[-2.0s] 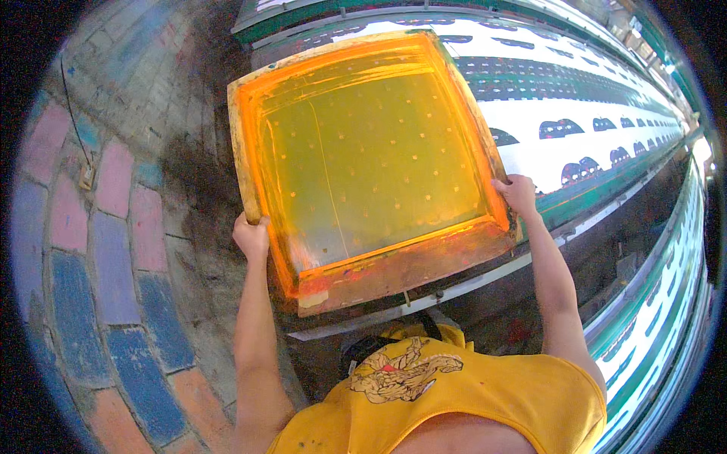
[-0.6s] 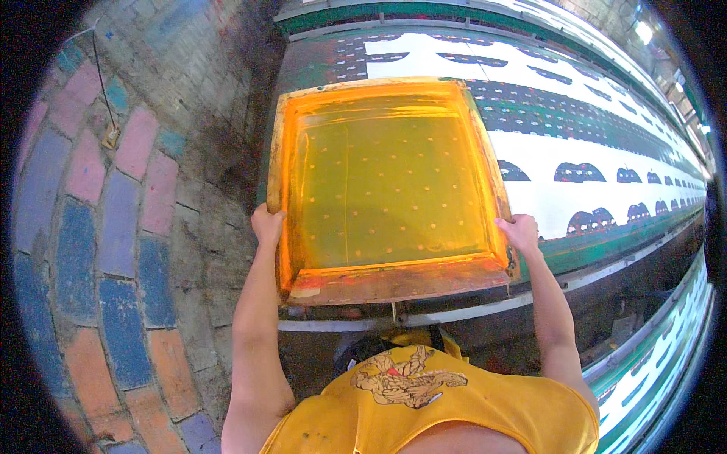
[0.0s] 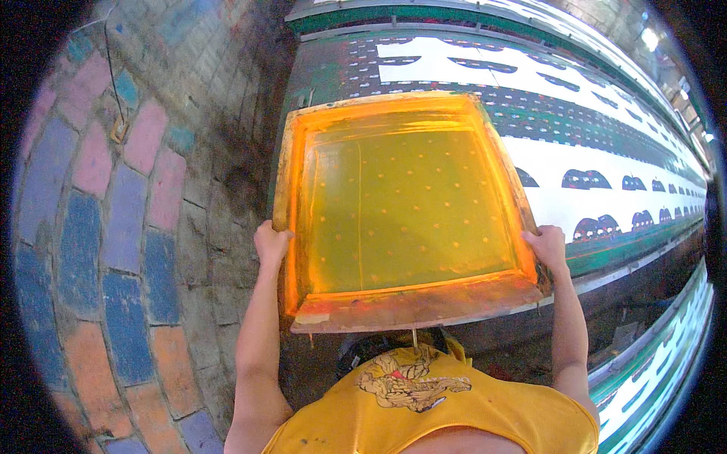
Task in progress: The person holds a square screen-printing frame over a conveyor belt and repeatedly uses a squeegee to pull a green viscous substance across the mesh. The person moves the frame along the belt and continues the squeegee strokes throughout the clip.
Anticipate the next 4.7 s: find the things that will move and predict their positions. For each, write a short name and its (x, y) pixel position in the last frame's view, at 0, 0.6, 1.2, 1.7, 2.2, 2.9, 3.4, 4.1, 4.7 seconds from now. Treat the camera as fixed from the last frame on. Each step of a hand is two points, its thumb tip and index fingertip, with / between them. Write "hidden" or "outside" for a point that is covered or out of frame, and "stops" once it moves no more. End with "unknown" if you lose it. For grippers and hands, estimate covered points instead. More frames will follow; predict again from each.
square wooden screen-printing frame: (403, 207) (395, 185) (401, 190) (398, 194) stops
long wooden squeegee: (418, 305) (409, 278) (413, 284) (411, 286) (405, 274) (411, 265) (398, 137) (396, 112) (407, 229)
left hand: (289, 232)/(279, 225) (288, 207)/(280, 200) (293, 212)/(284, 205) (295, 213)/(284, 209) (301, 206)/(290, 207) (290, 203)/(287, 207) stops
right hand: (523, 232)/(538, 240) (506, 213)/(522, 223) (507, 225)/(519, 234) (504, 227)/(518, 227) (418, 287)/(428, 279) (421, 274)/(422, 263) (404, 143)/(411, 138) (397, 121)/(409, 115) (406, 239)/(420, 227)

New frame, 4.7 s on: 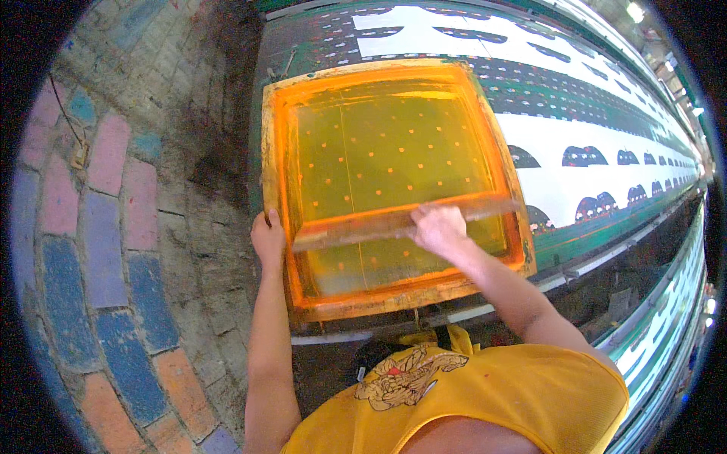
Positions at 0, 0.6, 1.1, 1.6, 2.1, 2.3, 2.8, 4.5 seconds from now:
square wooden screen-printing frame: (389, 184) (389, 182) (400, 179) (508, 147) (576, 138) (590, 144) (606, 157) (589, 167)
long wooden squeegee: (407, 224) (410, 288) (421, 285) (538, 257) (602, 250) (612, 243) (622, 236) (613, 227)
left hand: (273, 210)/(268, 215) (283, 216)/(268, 217) (272, 210)/(258, 206) (362, 182)/(343, 179) (461, 164)/(439, 161) (510, 167)/(493, 164) (561, 177)/(554, 174) (556, 182)/(544, 177)
right hand: (407, 235)/(420, 220) (468, 251)/(479, 238) (511, 205)/(521, 211) (586, 174)/(591, 180) (630, 174)/(632, 182) (635, 174)/(637, 179) (635, 181)/(636, 185) (627, 231)/(627, 224)

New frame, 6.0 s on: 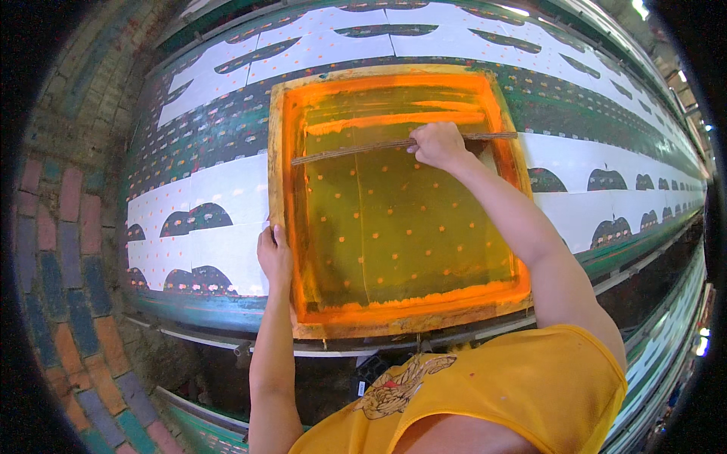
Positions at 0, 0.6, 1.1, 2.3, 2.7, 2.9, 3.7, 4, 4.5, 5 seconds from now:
square wooden screen-printing frame: (398, 202) (397, 203) (400, 201) (475, 185) (563, 193) (581, 190) (615, 182) (616, 185) (615, 188) (598, 186)
long wooden squeegee: (403, 144) (405, 158) (419, 305) (491, 300) (570, 294) (584, 280) (622, 255) stops
left hand: (277, 226)/(275, 228) (275, 226)/(276, 228) (280, 218)/(279, 222) (307, 203)/(291, 199) (427, 206)/(411, 201) (467, 194)/(453, 188) (569, 198)/(562, 192) (573, 199)/(567, 192) (570, 198)/(564, 192) (565, 199)/(557, 193)
right hand: (411, 147)/(420, 141) (402, 171)/(423, 160) (421, 320)/(433, 305) (569, 212)/(577, 219) (619, 215)/(623, 223) (630, 215)/(633, 224) (644, 211)/(644, 216) (642, 212)/(643, 216) (641, 212)/(643, 216) (640, 245)/(639, 229)

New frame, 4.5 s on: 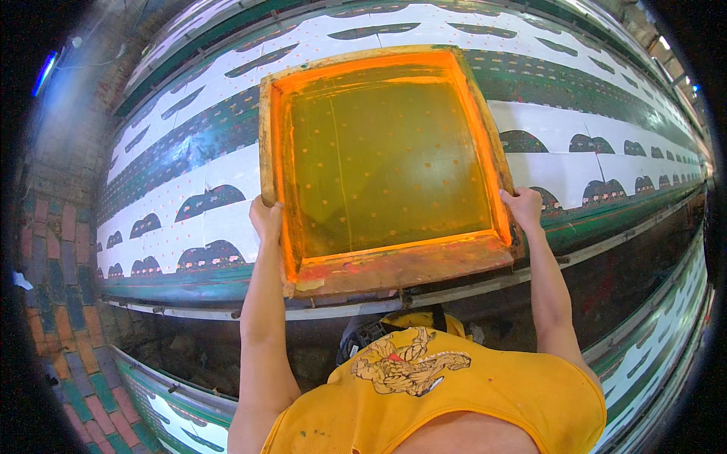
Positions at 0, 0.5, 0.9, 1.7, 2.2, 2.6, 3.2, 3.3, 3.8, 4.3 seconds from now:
long wooden squeegee: (406, 267) (398, 267) (395, 254) (376, 181) (374, 100) (373, 95) (402, 250) (403, 264) stops
left hand: (278, 202)/(270, 197) (283, 204)/(272, 199) (292, 198)/(276, 197) (256, 200)/(274, 200) (263, 201)/(273, 213) (262, 201)/(272, 213) (273, 193)/(274, 200) (282, 194)/(275, 200) (284, 201)/(270, 204) (283, 201)/(270, 203)
right hand: (501, 191)/(516, 199) (450, 251)/(452, 222) (408, 263)/(412, 254) (382, 191)/(382, 184) (382, 104)/(388, 99) (370, 106)/(386, 97) (410, 256)/(411, 246) (410, 273)/(413, 258) (487, 200)/(503, 192) (497, 194)/(513, 201)

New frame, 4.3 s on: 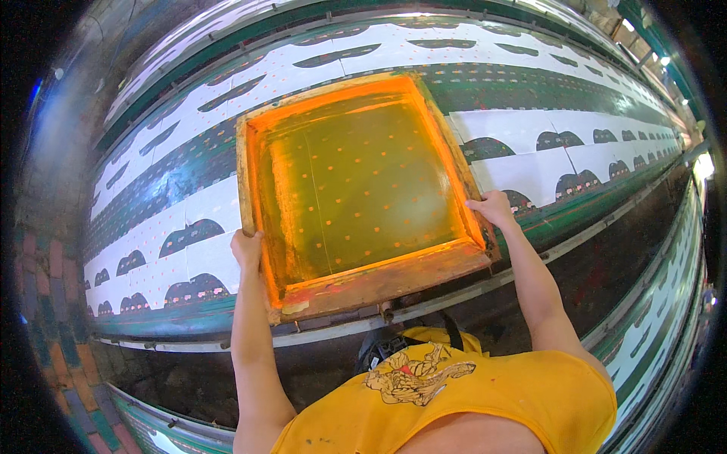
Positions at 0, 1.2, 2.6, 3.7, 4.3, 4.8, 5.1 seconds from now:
square wooden screen-printing frame: (358, 191) (528, 142) (567, 146) (559, 153) stops
long wooden squeegee: (389, 281) (552, 218) (586, 206) (593, 196) (570, 152) (546, 100) (546, 97)
left hand: (261, 230)/(249, 233) (426, 163)/(411, 165) (517, 162)/(508, 162) (520, 161)/(508, 164) (518, 156)/(513, 171) stops
right hand: (468, 203)/(485, 207) (591, 162)/(598, 169) (605, 165)/(609, 169) (599, 201)/(599, 196) (573, 159)/(572, 154) (547, 103)/(548, 100) (544, 103)/(546, 98)

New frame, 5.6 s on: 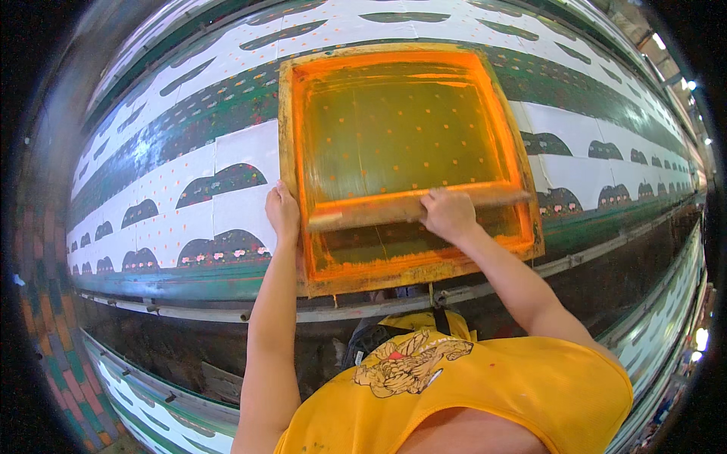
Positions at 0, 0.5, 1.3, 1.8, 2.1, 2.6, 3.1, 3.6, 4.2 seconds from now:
square wooden screen-printing frame: (403, 165) (409, 165) (421, 150) (534, 135) (579, 145) (603, 144) (609, 156) (606, 159) (596, 158)
long wooden squeegee: (418, 209) (433, 261) (433, 254) (536, 225) (581, 224) (607, 214) (614, 222) (611, 220) (622, 216)
left hand: (280, 182)/(287, 194) (303, 184)/(285, 187) (287, 174)/(272, 175) (405, 135)/(384, 138) (487, 140)/(470, 141) (546, 140)/(535, 140) (567, 159)/(560, 158) (564, 161)/(557, 161) (566, 157)/(555, 161)
right hand: (420, 220)/(429, 206) (450, 261)/(462, 241) (525, 190)/(536, 197) (600, 174)/(607, 183) (625, 178)/(629, 186) (638, 175)/(640, 179) (635, 183)/(638, 189) (633, 184)/(635, 188) (628, 224)/(626, 216)

